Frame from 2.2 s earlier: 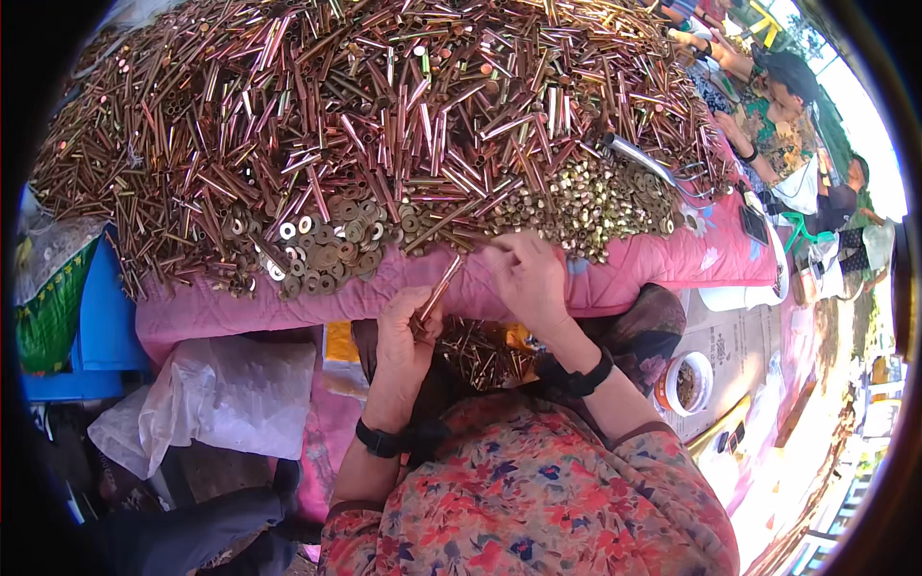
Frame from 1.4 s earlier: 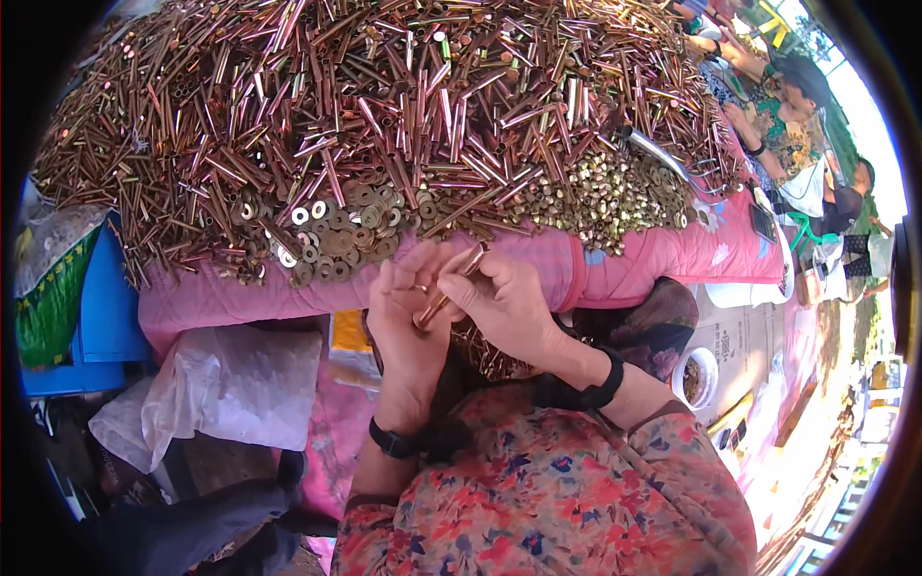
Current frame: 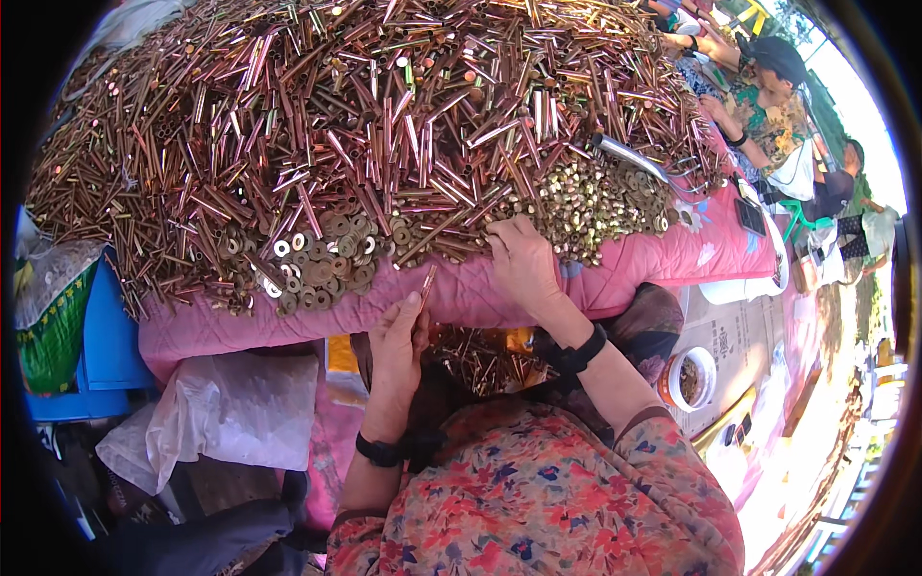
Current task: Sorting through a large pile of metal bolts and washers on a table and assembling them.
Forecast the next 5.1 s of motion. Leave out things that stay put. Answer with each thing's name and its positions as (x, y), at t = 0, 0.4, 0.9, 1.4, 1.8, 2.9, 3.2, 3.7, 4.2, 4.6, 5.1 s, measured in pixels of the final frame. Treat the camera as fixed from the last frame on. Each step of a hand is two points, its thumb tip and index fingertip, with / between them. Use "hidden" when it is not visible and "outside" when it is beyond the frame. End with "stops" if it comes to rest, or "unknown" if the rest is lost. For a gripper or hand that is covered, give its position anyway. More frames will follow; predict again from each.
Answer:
copper-coloured sleeved anchor bolt: (424, 294) (431, 290) (445, 302) (438, 315) (439, 324) (449, 323) hidden hidden hidden hidden hidden
small brass cone nut: hidden hidden (468, 282) (458, 299) hidden hidden hidden hidden hidden hidden hidden
long threaded bolt: hidden hidden hidden hidden hidden hidden hidden (340, 278) (347, 288) (389, 304) (423, 316)
left hand: (413, 297)/(420, 310) (417, 298)/(422, 301) (428, 306)/(429, 313) (425, 318)/(426, 324) (429, 324)/(428, 328) (437, 324)/(435, 330) (453, 287)/(448, 283) (353, 286)/(352, 282) (344, 298)/(349, 295) (380, 305)/(383, 300) (417, 308)/(419, 308)
right hand: (492, 241)/(492, 235) (503, 238)/(505, 231) (475, 283)/(468, 275) (464, 303)/(462, 296) (456, 308)/(465, 310) (463, 304)/(476, 318) (480, 290)/(500, 303) (393, 265)/(394, 256) (362, 259)/(359, 247) (402, 282)/(408, 278) (447, 300)/(442, 289)

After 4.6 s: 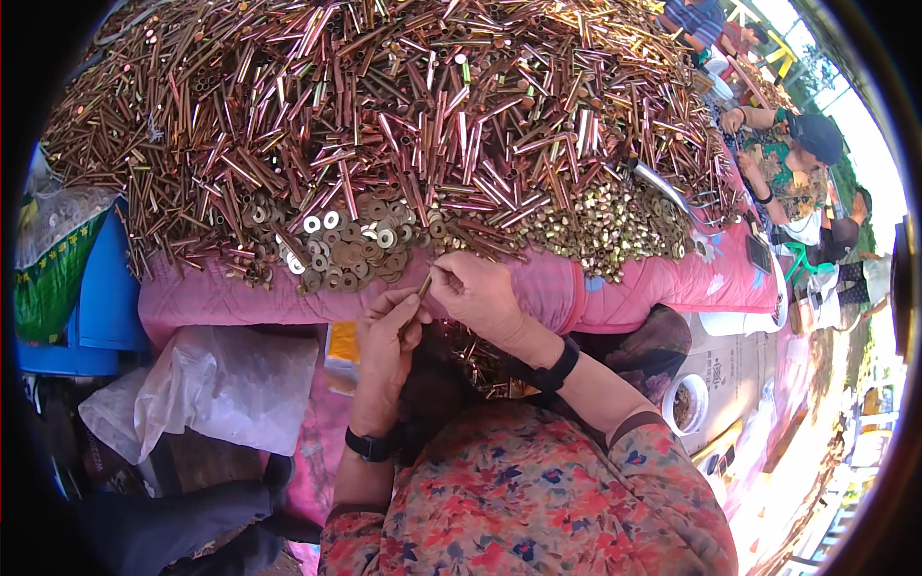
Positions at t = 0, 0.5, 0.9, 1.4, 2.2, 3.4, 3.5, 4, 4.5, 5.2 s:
long threaded bolt: (419, 295) (451, 311) (446, 286) (440, 299) (468, 308) (455, 311) (456, 315) (469, 318) (466, 322) (458, 328)
copper-coloured metal sleeve: hidden hidden hidden (473, 284) (477, 303) (465, 304) (465, 308) (475, 315) (470, 319) (469, 323)
small brass cone nut: hidden hidden hidden hidden hidden (485, 292) (484, 296) hidden hidden (491, 315)
left hand: (410, 295)/(413, 291) (447, 302)/(448, 303) (431, 293)/(430, 297) (434, 301)/(431, 295) (473, 304)/(475, 306) (443, 307)/(440, 312) (443, 309)/(441, 315) (456, 320)/(452, 320) (452, 321)/(448, 321) (448, 322)/(446, 326)
right hand: (436, 275)/(443, 271) (477, 298)/(477, 287) (514, 263)/(516, 251) (517, 283)/(503, 266) (492, 317)/(485, 302) (493, 297)/(487, 285) (493, 301)/(485, 290) (489, 304)/(499, 313) (492, 311)/(490, 307) (492, 320)/(492, 310)

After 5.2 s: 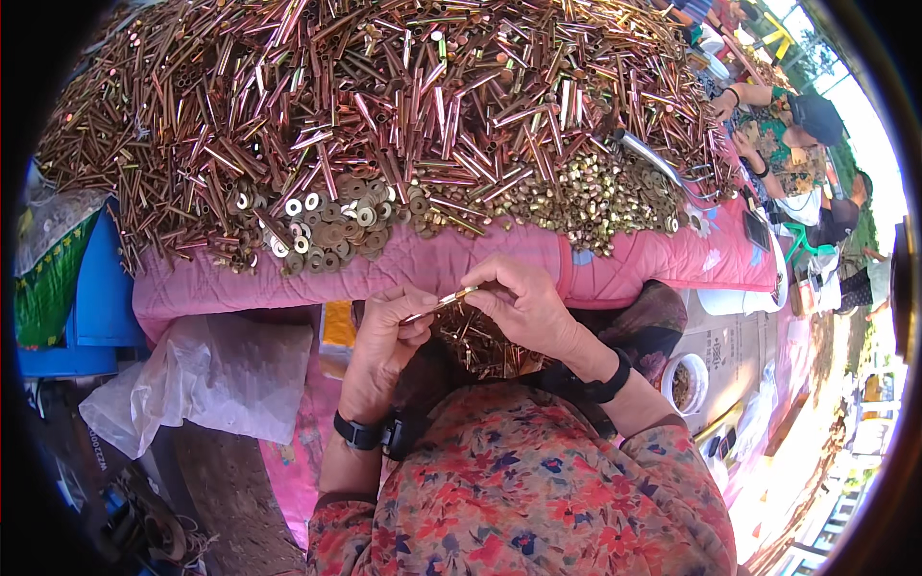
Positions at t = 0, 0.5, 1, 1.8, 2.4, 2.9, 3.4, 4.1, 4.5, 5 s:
left hand: (428, 298)/(426, 302) (432, 300)/(428, 302) (434, 300)/(429, 304) (432, 299)/(428, 303) (385, 214)/(384, 210) (417, 232)/(414, 222) (245, 263)/(242, 258) (189, 211)/(183, 214) (141, 235)/(148, 237) (179, 223)/(174, 250)
right hand: (471, 294)/(471, 284) (468, 288)/(474, 280) (465, 298)/(473, 295) (461, 296)/(479, 294) (449, 254)/(470, 253) (476, 235)/(489, 232) (485, 232)/(491, 224) stops

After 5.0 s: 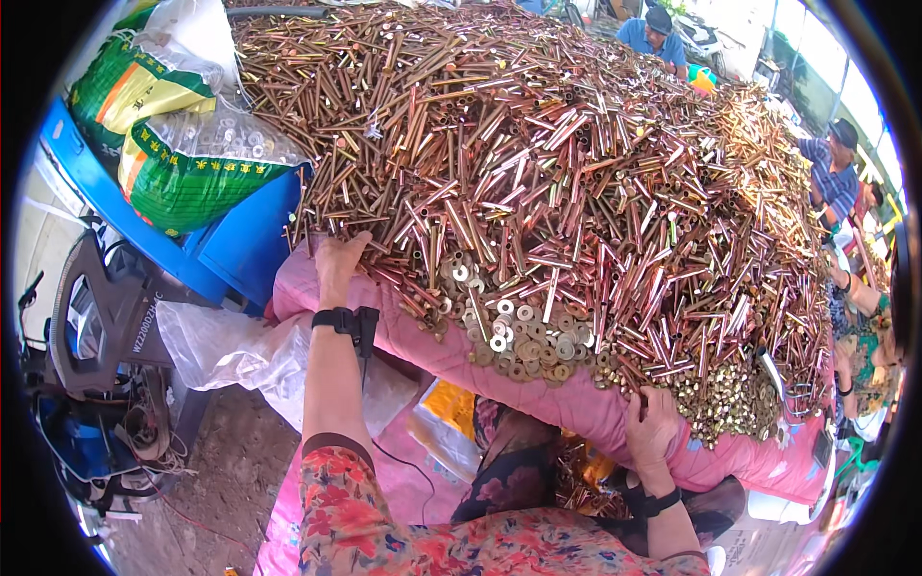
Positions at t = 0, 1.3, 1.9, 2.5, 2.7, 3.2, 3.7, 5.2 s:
handful of long bolts: hidden (318, 172) (330, 174) (334, 170) (312, 177) (328, 180) (330, 186) (667, 311)
left hand: (369, 236)/(346, 252) (335, 172)/(315, 178) (352, 187)/(308, 170) (353, 183)/(312, 180) (336, 187)/(295, 185) (354, 188)/(311, 190) (351, 193)/(314, 191) (662, 332)/(653, 289)

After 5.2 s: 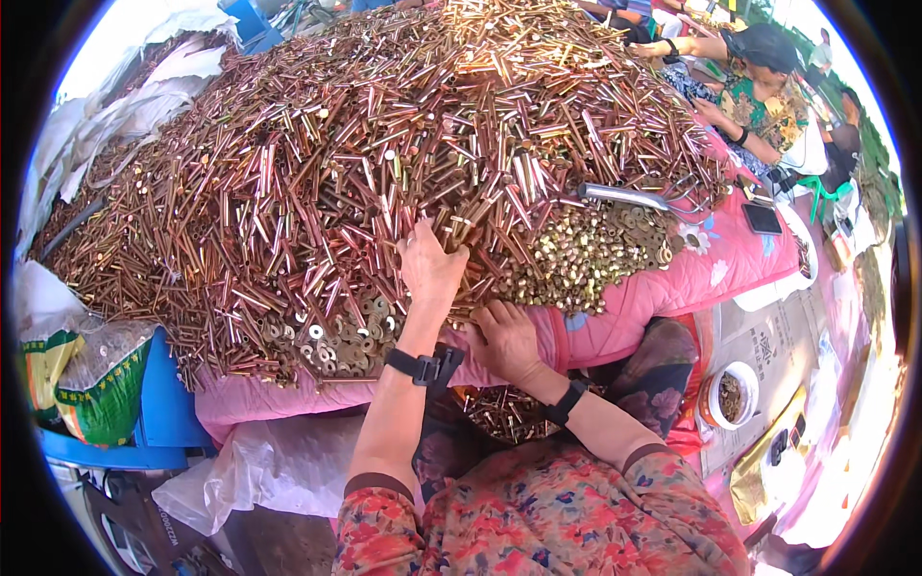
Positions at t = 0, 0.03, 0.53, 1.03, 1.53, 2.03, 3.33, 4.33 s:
handful of long bolts: (449, 230) (451, 232) (449, 256) stops
long threaded bolt: hidden hidden (345, 390) (352, 392) (347, 399) (364, 393) (396, 395) (430, 393)
left hand: (460, 250)/(424, 224) (461, 252)/(426, 224) (433, 306)/(414, 284) (359, 397)/(359, 380) (352, 391)/(350, 379) (369, 392)/(370, 387) (395, 388)/(396, 384) (433, 377)/(437, 379)
right hand: (473, 326)/(483, 321) (474, 326)/(483, 321) (479, 322)/(484, 315) (464, 330)/(465, 326) (402, 353)/(401, 346) (377, 351)/(375, 341) (418, 347)/(419, 338) (454, 361)/(453, 354)

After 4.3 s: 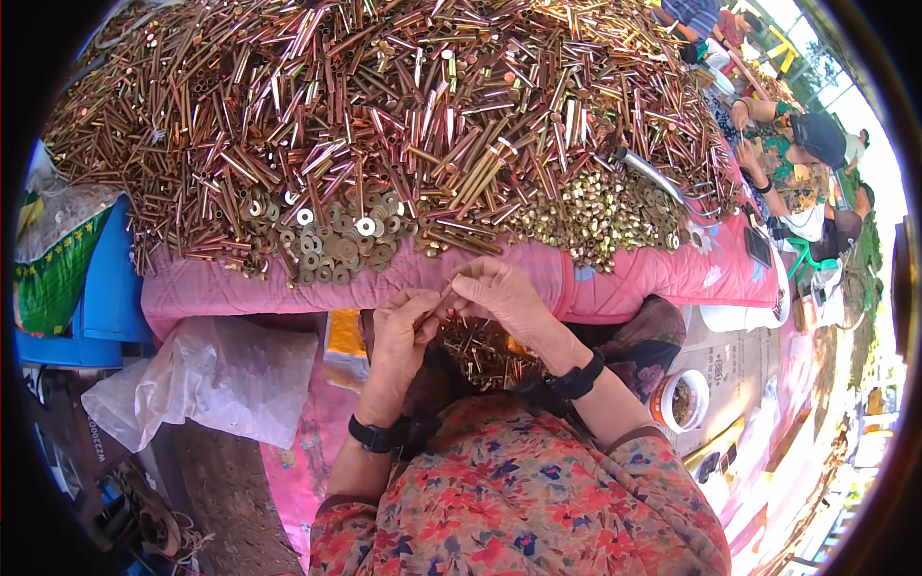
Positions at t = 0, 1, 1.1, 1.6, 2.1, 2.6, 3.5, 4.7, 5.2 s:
long threaded bolt: (434, 307) (429, 285) (433, 286) (445, 293) (450, 316) (441, 315) (475, 303) (463, 313) (465, 322)
copper-coloured metal sleeve: hidden (474, 273) (476, 274) (481, 284) (497, 308) (495, 302) (479, 296) (471, 306) (472, 317)
left hand: (433, 294)/(435, 297) (413, 287)/(411, 283) (417, 289)/(415, 285) (431, 294)/(432, 295) (432, 273)/(441, 292) (421, 265)/(442, 290) (469, 300)/(476, 299) (454, 304)/(456, 306) (458, 319)/(458, 317)
right hand: (460, 281)/(459, 274) (503, 273)/(498, 263) (508, 274)/(504, 264) (516, 283)/(510, 274) (528, 303)/(517, 294) (523, 295)/(515, 290) (507, 267)/(511, 263) (496, 300)/(492, 289) (491, 308)/(487, 299)

